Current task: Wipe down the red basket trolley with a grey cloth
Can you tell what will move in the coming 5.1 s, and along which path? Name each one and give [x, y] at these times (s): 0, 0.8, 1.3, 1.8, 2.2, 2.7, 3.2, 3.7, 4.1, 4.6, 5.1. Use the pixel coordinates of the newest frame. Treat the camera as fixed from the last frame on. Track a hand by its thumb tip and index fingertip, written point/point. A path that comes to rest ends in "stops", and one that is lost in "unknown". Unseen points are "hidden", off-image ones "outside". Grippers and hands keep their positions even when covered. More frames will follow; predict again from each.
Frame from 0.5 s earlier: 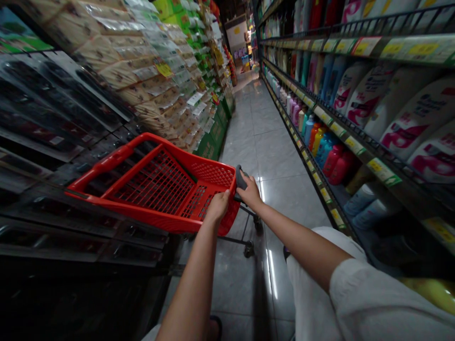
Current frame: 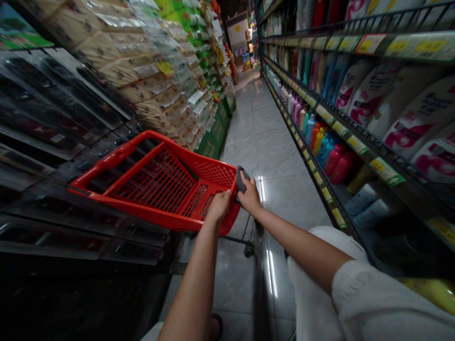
grey cloth: [241, 180] [235, 209] [234, 206] [242, 191] [243, 201] [243, 204] [241, 216] [239, 230] [244, 214] [247, 206] [250, 198]
left hand: [231, 190]/[230, 204] [230, 187]/[230, 199] [231, 186]/[230, 198] [231, 189]/[229, 201] [230, 190]/[228, 203] [231, 194]/[229, 206] [237, 185]/[236, 198] [240, 181]/[241, 192] [233, 197]/[231, 200] [238, 192]/[235, 197] [245, 186]/[242, 193]
right hand: [240, 194]/[240, 173] [234, 219]/[232, 197] [232, 225]/[225, 203] [239, 205]/[240, 186] [240, 204]/[239, 189] [240, 213]/[242, 195] unknown

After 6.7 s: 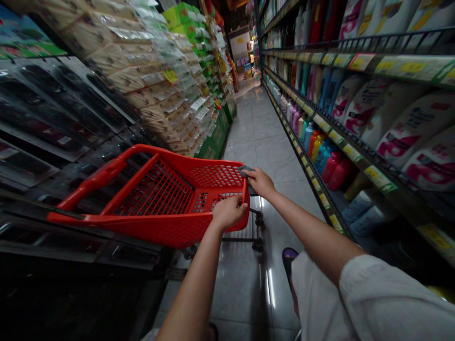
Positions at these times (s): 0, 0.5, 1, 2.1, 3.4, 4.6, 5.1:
red basket trolley: [167, 199] hidden hidden [169, 194] [166, 194] [162, 197] [158, 205]
grey cloth: [247, 175] [246, 182] [245, 193] [245, 194] [246, 207] [248, 191] [250, 191]
right hand: [250, 178]/[241, 171] [250, 190]/[241, 182] [247, 197]/[239, 187] [243, 192]/[241, 182] [243, 204]/[240, 191] [249, 195]/[247, 178] unknown

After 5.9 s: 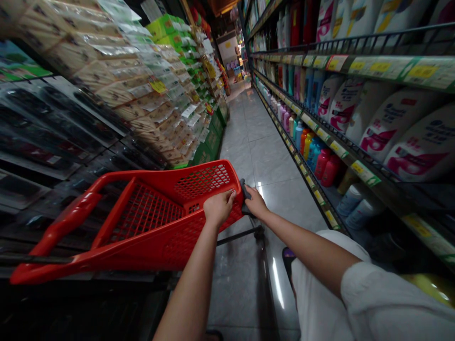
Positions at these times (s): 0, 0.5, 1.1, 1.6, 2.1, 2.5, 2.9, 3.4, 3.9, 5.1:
red basket trolley: [149, 219] [149, 220] [147, 224] [146, 225] [144, 226] [144, 224] [145, 224] [146, 224] [143, 225] [136, 250]
grey cloth: [245, 195] [242, 183] [240, 191] [240, 183] [246, 201] [244, 200] [242, 198] [242, 199] [238, 201] [233, 208]
left hand: [234, 194]/[232, 196] [235, 195]/[233, 199] [234, 200]/[231, 203] [235, 206]/[231, 210] [230, 196]/[228, 199] [231, 202]/[227, 207] [231, 201]/[227, 206] [231, 198]/[228, 201] [229, 191]/[227, 198] [213, 203]/[209, 211]

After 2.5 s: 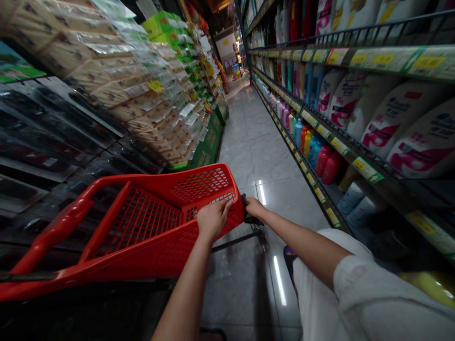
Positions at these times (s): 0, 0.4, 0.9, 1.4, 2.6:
red basket trolley: [142, 225] [143, 225] [144, 225] [141, 227] [134, 253]
grey cloth: [243, 199] [241, 197] [242, 198] [238, 200] [233, 207]
left hand: [230, 202]/[226, 207] [230, 201]/[226, 206] [230, 198]/[227, 201] [228, 191]/[227, 198] [211, 203]/[208, 211]

